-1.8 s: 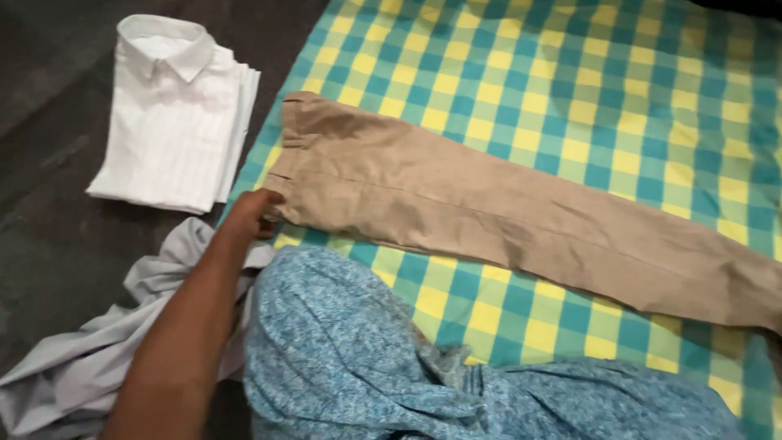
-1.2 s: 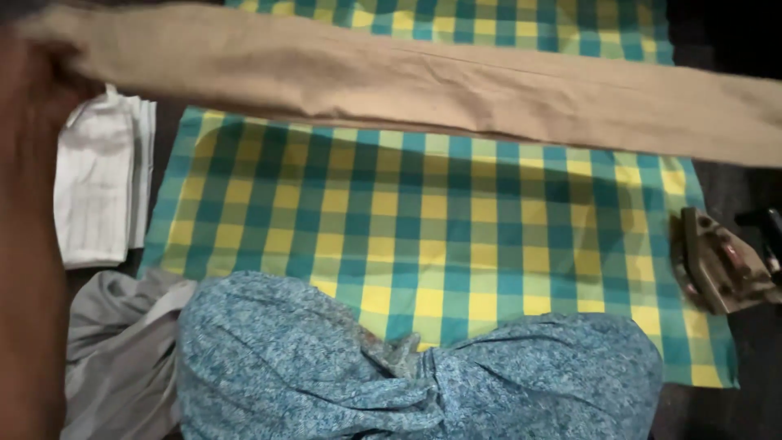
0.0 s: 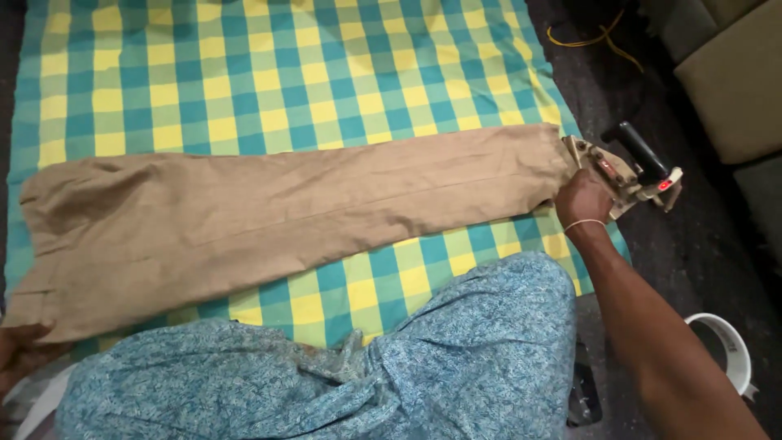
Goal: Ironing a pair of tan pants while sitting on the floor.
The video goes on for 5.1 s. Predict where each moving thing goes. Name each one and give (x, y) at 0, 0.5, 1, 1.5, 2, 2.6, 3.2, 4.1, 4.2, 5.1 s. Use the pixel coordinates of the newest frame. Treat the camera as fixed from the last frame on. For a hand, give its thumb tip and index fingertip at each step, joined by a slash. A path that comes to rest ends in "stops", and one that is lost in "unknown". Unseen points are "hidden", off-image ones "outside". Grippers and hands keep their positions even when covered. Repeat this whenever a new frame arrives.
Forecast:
tan pants: (305, 210) (295, 213) (304, 218) (326, 222) (338, 228) (337, 223) (347, 218) (343, 222) (342, 221) (304, 235)
right hand: (570, 183)/(579, 182) (479, 157)/(497, 141) (381, 171)/(390, 165) (301, 193)/(303, 182) (272, 268)/(266, 248) (320, 270)/(314, 243) (328, 270)/(320, 242) (327, 274)/(317, 244) (327, 274)/(316, 243) (411, 204)/(417, 167)

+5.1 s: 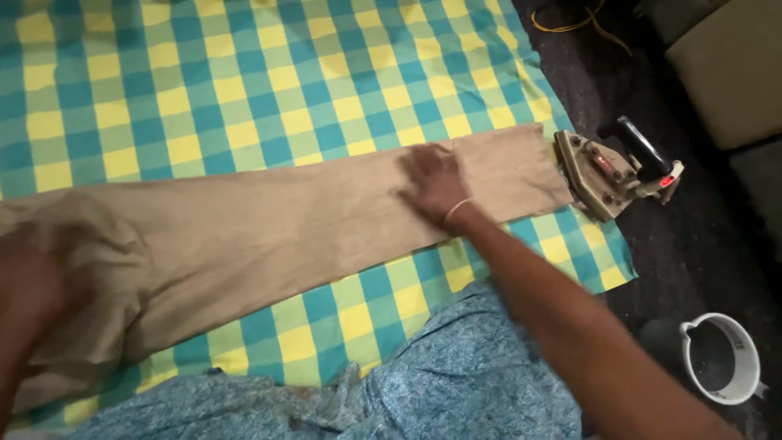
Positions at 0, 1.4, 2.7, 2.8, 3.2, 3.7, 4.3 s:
tan pants: (287, 232) (329, 204) (300, 221) stops
metal iron with black handle: (613, 169) (613, 169) (613, 169) (613, 169) (613, 169) (613, 169) (593, 160)
right hand: (398, 195)/(402, 155) (544, 187)/(561, 181) (556, 198)/(565, 180) (545, 193)/(558, 168) (521, 194)/(541, 169) (521, 199)/(548, 172) (595, 114)/(614, 105)

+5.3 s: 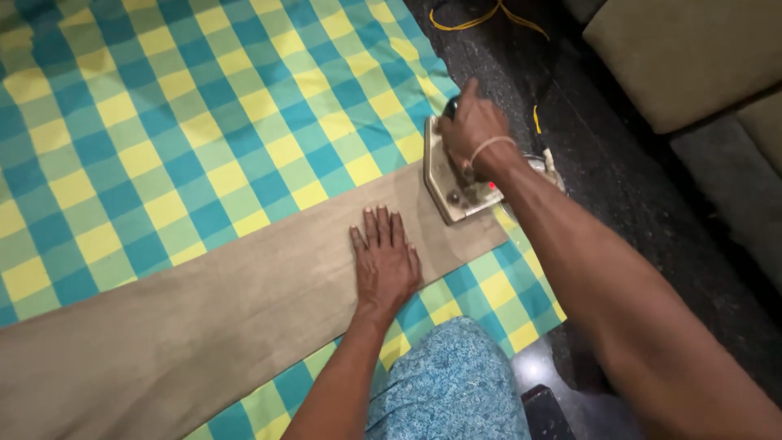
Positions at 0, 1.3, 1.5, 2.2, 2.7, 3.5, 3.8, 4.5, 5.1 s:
metal iron with black handle: (467, 169) (476, 215) (399, 222) (489, 227) (423, 233) (472, 242) (464, 240) (371, 271) (301, 232)
left hand: (411, 249)/(393, 213) (396, 246)/(378, 203) (326, 262)/(301, 227) (352, 300)/(328, 252) (336, 293)/(303, 252) (343, 300)/(317, 257) (338, 310)/(315, 267) (288, 308)/(270, 269) (286, 310)/(261, 269)
right hand: (438, 121)/(474, 86) (453, 184)/(469, 168) (368, 210)/(379, 177) (471, 229)/(484, 200) (397, 230)/(406, 196) (461, 251)/(468, 219) (467, 261)/(468, 230) (346, 272)/(352, 239) (254, 210)/(273, 176)

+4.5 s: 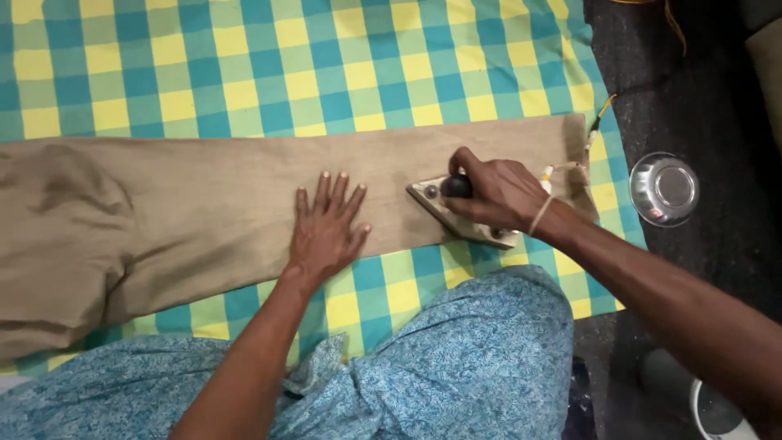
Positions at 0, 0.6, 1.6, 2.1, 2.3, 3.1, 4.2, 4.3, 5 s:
metal iron with black handle: (469, 208) (413, 153) (542, 126) (530, 157) (535, 194) (588, 127) (522, 161) (481, 169) (451, 193)
left hand: (368, 225)/(361, 184) (365, 226)/(354, 182) (362, 228)/(351, 184) (358, 229)/(349, 185) (358, 229)/(349, 185) (360, 229)/(349, 186) (360, 228)/(348, 184) (360, 227)/(347, 183) (359, 226)/(342, 180)
right hand: (447, 201)/(460, 173) (380, 116)/(404, 91) (552, 68)/(586, 54) (528, 109)/(557, 101) (537, 156)/(565, 144) (602, 72)/(634, 61) (508, 142)/(525, 120) (468, 153)/(482, 132) (569, 168)/(568, 143)

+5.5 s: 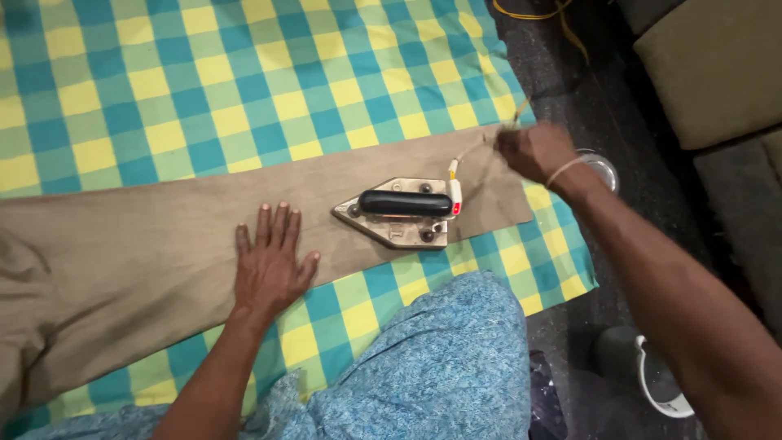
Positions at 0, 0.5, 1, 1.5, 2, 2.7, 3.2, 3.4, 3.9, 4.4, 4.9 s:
tan pants: (214, 251) (214, 251) (214, 251) (214, 251) (214, 251) (214, 251) (226, 221) (225, 220) (208, 240) (197, 254) (168, 278)
metal iron with black handle: (401, 210) (401, 211) (416, 214) (386, 214) (364, 216) (370, 197) (357, 212) (330, 228) (246, 270) (179, 296) (138, 326)
left hand: (314, 253)/(294, 210) (320, 251)/(299, 207) (315, 252)/(301, 210) (311, 255)/(290, 214) (288, 266)/(279, 227) (286, 290)/(275, 248) (157, 292)/(154, 290) (80, 327)/(89, 330) outside outside outside
right hand: (496, 145)/(498, 143) (385, 207)/(389, 173) (399, 235)/(401, 216) (360, 222)/(369, 202) (334, 229)/(341, 208) (317, 211)/(355, 187) (311, 234)/(335, 200) (285, 261)/(309, 226) (178, 313)/(209, 277) (83, 353)/(132, 308) (27, 399)/(79, 348)

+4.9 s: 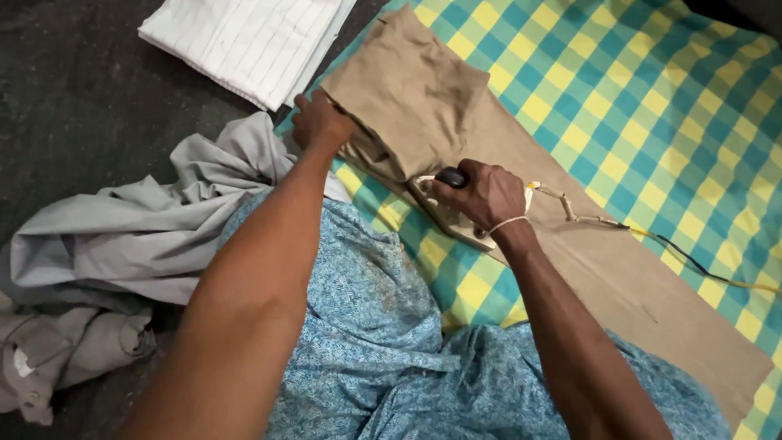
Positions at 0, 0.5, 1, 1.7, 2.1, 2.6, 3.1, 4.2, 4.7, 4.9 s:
metal iron with black handle: (457, 205) (426, 198) (401, 195) (373, 172) (452, 218) (512, 235) (501, 155) (517, 208) (551, 178) (561, 141)
left hand: (348, 118)/(324, 91) (338, 102)/(313, 75) (318, 123)/(317, 129) (316, 123)/(306, 123) (314, 122)/(307, 119) (442, 164)/(454, 160) (446, 205)/(458, 185) (444, 207)/(458, 180) (487, 215)/(495, 172) (491, 214)/(497, 169)
right hand: (432, 185)/(460, 188) (391, 168)/(423, 180) (374, 171)/(409, 174) (342, 155)/(372, 149) (424, 201)/(454, 189) (504, 206)/(529, 214) (494, 108)/(518, 122) (509, 171)/(540, 168) (554, 131)/(577, 139) (564, 90)/(591, 94)

